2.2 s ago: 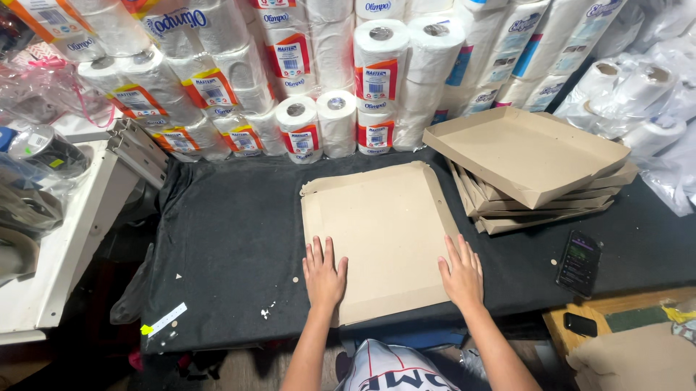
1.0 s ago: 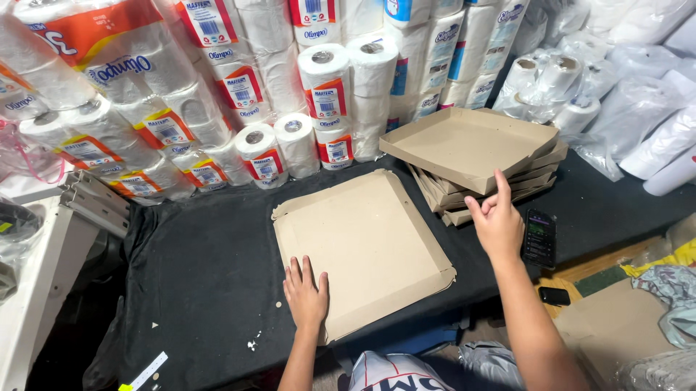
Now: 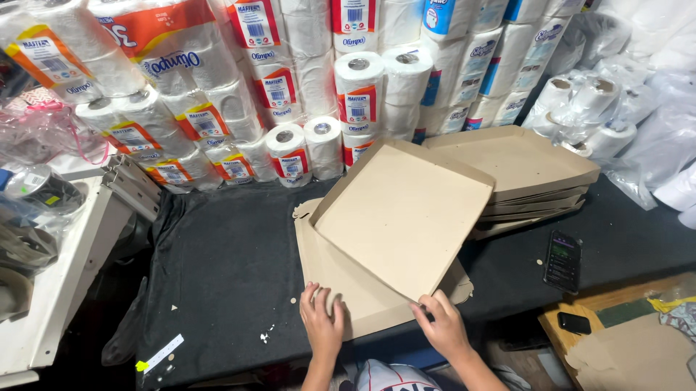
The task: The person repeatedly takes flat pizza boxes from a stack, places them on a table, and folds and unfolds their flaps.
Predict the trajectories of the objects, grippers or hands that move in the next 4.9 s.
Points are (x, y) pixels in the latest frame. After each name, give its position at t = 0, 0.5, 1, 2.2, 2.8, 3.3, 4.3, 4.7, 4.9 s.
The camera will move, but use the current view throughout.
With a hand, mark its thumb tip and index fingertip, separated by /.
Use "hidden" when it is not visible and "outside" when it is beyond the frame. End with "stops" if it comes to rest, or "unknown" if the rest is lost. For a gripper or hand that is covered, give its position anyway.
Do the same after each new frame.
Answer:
brown cardboard pizza box tray: (402, 217) (339, 256) (339, 256) (368, 251) (374, 257) (383, 268) (358, 244) stops
left hand: (334, 299)/(329, 289) (390, 323)/(389, 323) (388, 316)/(383, 320) (354, 333)/(355, 331) (352, 320)/(350, 314) (322, 317)/(333, 309) (376, 326)/(369, 321) (377, 333)/(398, 322) (373, 328)/(380, 325)
right hand: (413, 306)/(421, 301) (397, 327)/(398, 324) (404, 323)/(406, 319) (434, 274)/(441, 255) (424, 295)/(420, 302) (439, 288)/(443, 303) (422, 292)/(423, 271) (402, 313)/(397, 298) (400, 312)/(400, 319)

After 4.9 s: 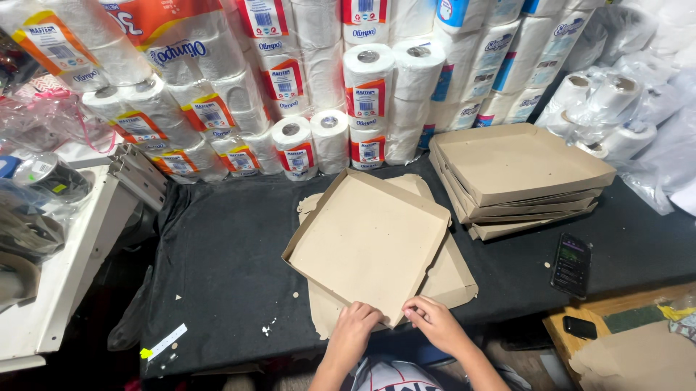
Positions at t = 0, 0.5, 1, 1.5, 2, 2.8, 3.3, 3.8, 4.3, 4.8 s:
brown cardboard pizza box tray: (368, 244) (367, 246) (392, 253) (385, 251) (383, 252) (384, 262) (388, 262) (394, 278) (398, 277) (400, 280)
left hand: (378, 325)/(385, 322) (382, 322)/(385, 314) (324, 328)/(343, 320) (357, 339)/(361, 337) (359, 333)/(356, 332) (339, 323)/(341, 322) (323, 314)/(335, 311) (296, 306)/(304, 304) (285, 292)/(292, 291) (316, 306)/(311, 289)
right hand: (406, 311)/(405, 317) (410, 310)/(407, 318) (466, 277)/(463, 284) (461, 272)/(460, 261) (461, 278)/(461, 267) (474, 282)/(471, 270) (486, 281)/(481, 272) (531, 308)/(521, 272) (467, 298)/(469, 286) (455, 301)/(454, 298)

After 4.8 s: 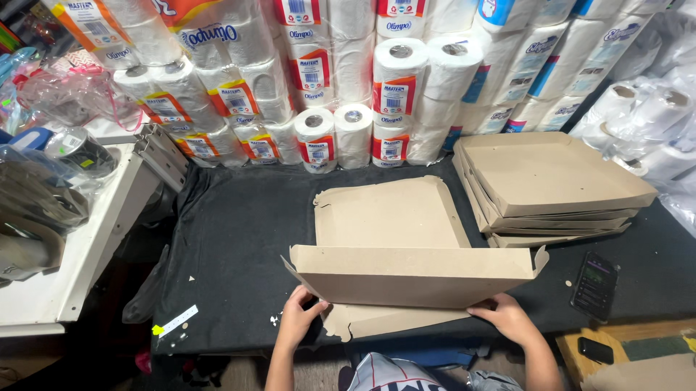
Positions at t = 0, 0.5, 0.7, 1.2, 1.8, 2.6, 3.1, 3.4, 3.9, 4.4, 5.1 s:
brown cardboard pizza box tray: (413, 282) (412, 231) (398, 218) (392, 255) stops
brown cardboard pizza box tray: (552, 172) (552, 172) (552, 172) (552, 172) (552, 172) (576, 182) (573, 190) (578, 187) (535, 176) (407, 215) (334, 285)
left hand: (326, 300)/(323, 283) (322, 293)/(319, 286) (319, 290)/(313, 294) (329, 296)/(320, 301) (340, 297)/(323, 303) (378, 308)/(377, 290) (378, 315)/(380, 298) (378, 316)/(380, 300) (377, 315)/(380, 298) (395, 324)/(404, 320) (406, 325)/(397, 324)
right hand: (468, 309)/(467, 306) (492, 283)/(492, 275) (486, 277)/(483, 262) (464, 277)/(479, 289) (467, 276)/(479, 274) (496, 215)/(508, 203) (519, 216)/(524, 213) (536, 215)/(543, 213) (502, 249)/(508, 258) (427, 314)/(433, 312) (408, 328)/(406, 326)

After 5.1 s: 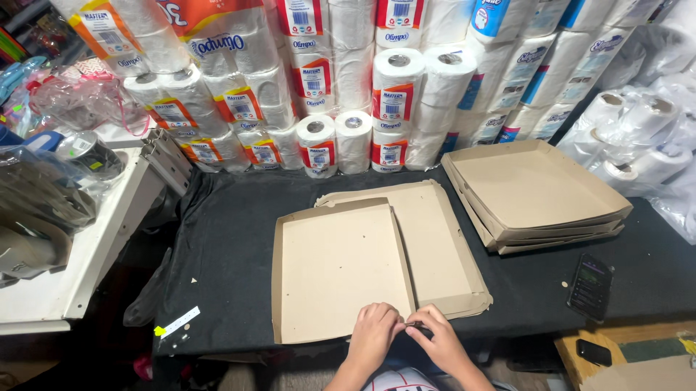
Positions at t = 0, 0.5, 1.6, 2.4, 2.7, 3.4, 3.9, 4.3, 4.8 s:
brown cardboard pizza box tray: (340, 272) (340, 272) (377, 278) (371, 261) (372, 262) (393, 258) stops
left hand: (407, 324)/(398, 324) (405, 321)/(399, 326) (336, 371)/(342, 356) (397, 336)/(396, 338) (397, 335)/(397, 341) (346, 349)/(350, 338) (376, 341)/(380, 340) (408, 341)/(418, 338) (410, 334)/(411, 337)
right hand: (408, 327)/(407, 326) (412, 329)/(410, 327) (474, 291)/(473, 287) (418, 322)/(434, 290) (423, 333)/(433, 298) (472, 276)/(475, 260) (451, 302)/(466, 278) (434, 320)/(451, 296) (431, 324)/(446, 295)

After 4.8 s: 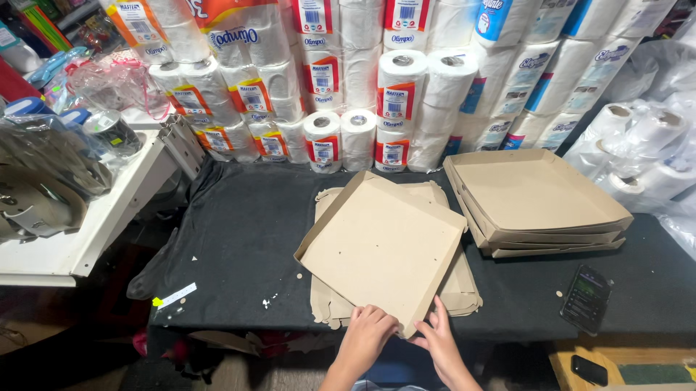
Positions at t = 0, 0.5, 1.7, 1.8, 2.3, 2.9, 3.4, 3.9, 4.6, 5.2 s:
brown cardboard pizza box tray: (382, 250) (380, 257) (387, 259) (387, 259) (383, 263) (378, 264) (378, 269) (381, 284) (405, 286) (377, 250)
left hand: (392, 327)/(393, 330) (355, 320)/(353, 316) (383, 356)/(393, 343) (378, 347)/(387, 340) (377, 338)/(393, 337) (388, 344)/(396, 346) (362, 346)/(387, 339) (320, 327)/(333, 314) (304, 318)/(305, 304) (316, 299)/(311, 283)
right hand: (415, 319)/(434, 294) (451, 311)/(451, 284) (420, 316)/(414, 305) (422, 316)/(416, 304) (415, 319)/(414, 314) (411, 320)/(406, 312) (423, 328)/(411, 324) (448, 332)/(438, 317) (447, 310)/(450, 281) (473, 307)/(471, 287)

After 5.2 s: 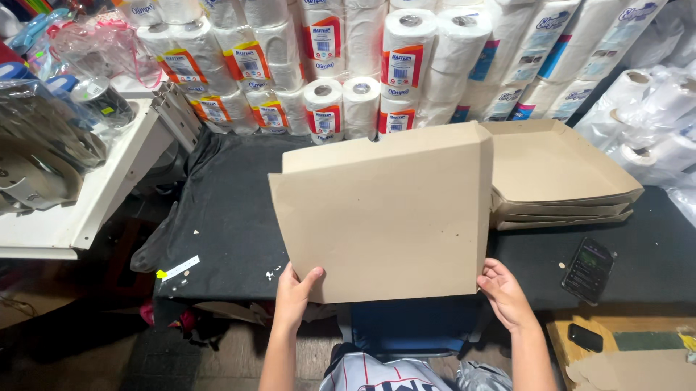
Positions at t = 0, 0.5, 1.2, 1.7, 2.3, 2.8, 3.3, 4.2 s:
brown cardboard pizza box tray: (549, 164) (549, 164) (549, 164) (549, 164) (549, 164) (540, 159) (544, 156) (566, 147)
left hand: (321, 269)/(315, 254) (335, 233)/(318, 232) (340, 237)/(327, 226) (363, 236)/(361, 220) (508, 204)/(511, 187) (511, 200)/(502, 201) (517, 199)/(507, 200) (530, 170)/(522, 170)
right hand: (477, 277)/(475, 258) (468, 244)/(473, 235) (468, 252)/(474, 243) (471, 258)/(477, 247) (496, 274)/(505, 259) (501, 282)/(507, 271) (496, 283)/(501, 273) (494, 284)/(500, 273)

